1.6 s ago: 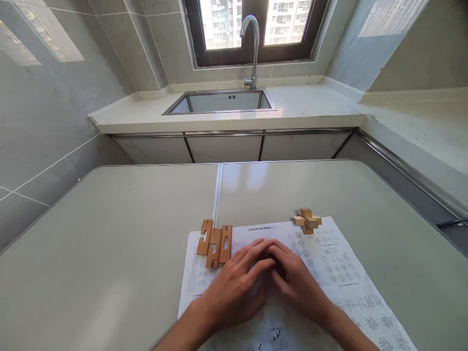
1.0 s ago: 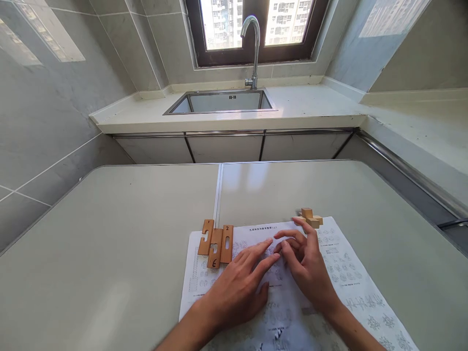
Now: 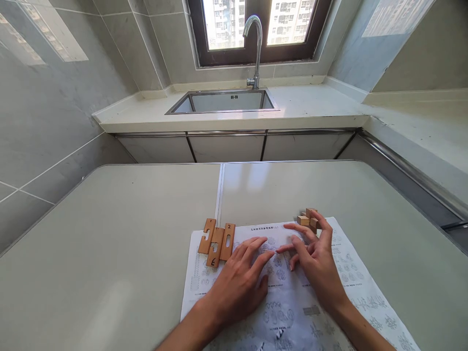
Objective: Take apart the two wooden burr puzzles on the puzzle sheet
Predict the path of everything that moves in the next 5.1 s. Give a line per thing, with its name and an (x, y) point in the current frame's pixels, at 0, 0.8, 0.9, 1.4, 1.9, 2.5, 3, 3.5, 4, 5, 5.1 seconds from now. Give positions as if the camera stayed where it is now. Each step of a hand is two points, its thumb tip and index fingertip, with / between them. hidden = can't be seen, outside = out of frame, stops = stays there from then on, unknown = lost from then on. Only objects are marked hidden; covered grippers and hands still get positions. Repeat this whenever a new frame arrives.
notched wooden burr bar (first): (310, 221) (295, 225) (290, 229) (261, 259) (258, 267) (260, 270) (260, 269) (259, 270) (258, 270) (265, 274) (265, 274)
notched wooden burr bar (second): (306, 221) (291, 226) (286, 231) (253, 260) (254, 259) (251, 258) (252, 256) (251, 256) (251, 255) (268, 262) (268, 262)
notched wooden burr bar with a marked end: (308, 218) (293, 222) (289, 227) (262, 255) (262, 256) (263, 255) (262, 255) (262, 256) (261, 255) (255, 255) (256, 255)
left hand: (260, 273)/(277, 255) (261, 272)/(278, 261) (263, 274)/(279, 260) (261, 255)/(272, 258) (271, 280)/(261, 239) (276, 286)/(260, 241) (276, 284)/(263, 243) (274, 286)/(262, 246) (272, 285)/(261, 245) (277, 295)/(263, 246) (278, 296)/(264, 247)
right hand: (292, 233)/(307, 212) (305, 225)/(298, 234) (305, 226)/(299, 241) (277, 268)/(280, 289) (265, 271)/(261, 266) (268, 269)/(261, 255) (269, 262)/(265, 256) (268, 263)/(265, 254) (267, 263)/(265, 257) (268, 268)/(259, 260) (269, 268)/(260, 261)

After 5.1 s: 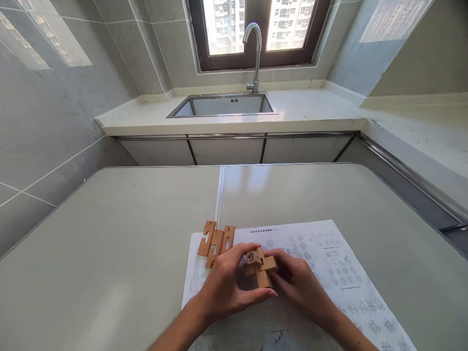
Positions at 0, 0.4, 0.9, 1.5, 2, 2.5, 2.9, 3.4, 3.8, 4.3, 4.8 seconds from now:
notched wooden burr bar (first): (263, 276) (264, 277) (264, 279) (261, 272) (261, 273) (261, 276) (257, 269) (263, 273) (260, 272) (260, 265) (254, 257)
notched wooden burr bar (second): (266, 264) (266, 266) (265, 267) (267, 264) (268, 264) (267, 270) (275, 282) (272, 271) (272, 271) (274, 267) (266, 259)
notched wooden burr bar with a marked end: (254, 257) (256, 258) (257, 257) (255, 254) (256, 255) (260, 260) (273, 250) (276, 241) (262, 253) (278, 235) (268, 242)
left hand: (276, 298)/(263, 249) (276, 297)/(264, 248) (277, 298)/(264, 248) (272, 287)/(260, 243) (273, 289)/(261, 243) (273, 297)/(263, 252) (267, 296)/(258, 248) (273, 299)/(268, 257) (270, 285)/(262, 252) (265, 281)/(279, 262) (261, 266)/(263, 264)
right hand: (268, 271)/(259, 263) (269, 272)/(261, 265) (270, 271)/(261, 263) (262, 277)/(257, 253) (265, 262)/(260, 258) (270, 262)/(265, 267) (284, 248)/(279, 264) (287, 246)/(282, 255) (273, 260)/(271, 262) (283, 241)/(288, 250) (270, 253)/(278, 264)

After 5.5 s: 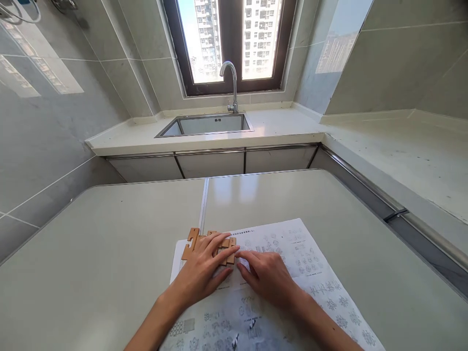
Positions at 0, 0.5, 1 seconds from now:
notched wooden burr bar (first): (224, 253) (210, 251) (210, 251)
notched wooden burr bar (second): (230, 253) (218, 248) (218, 248)
notched wooden burr bar with a marked end: (234, 246) (225, 246) (225, 246)
left hand: (228, 265)/(239, 248) (202, 245)/(202, 226) (177, 233)/(180, 231)

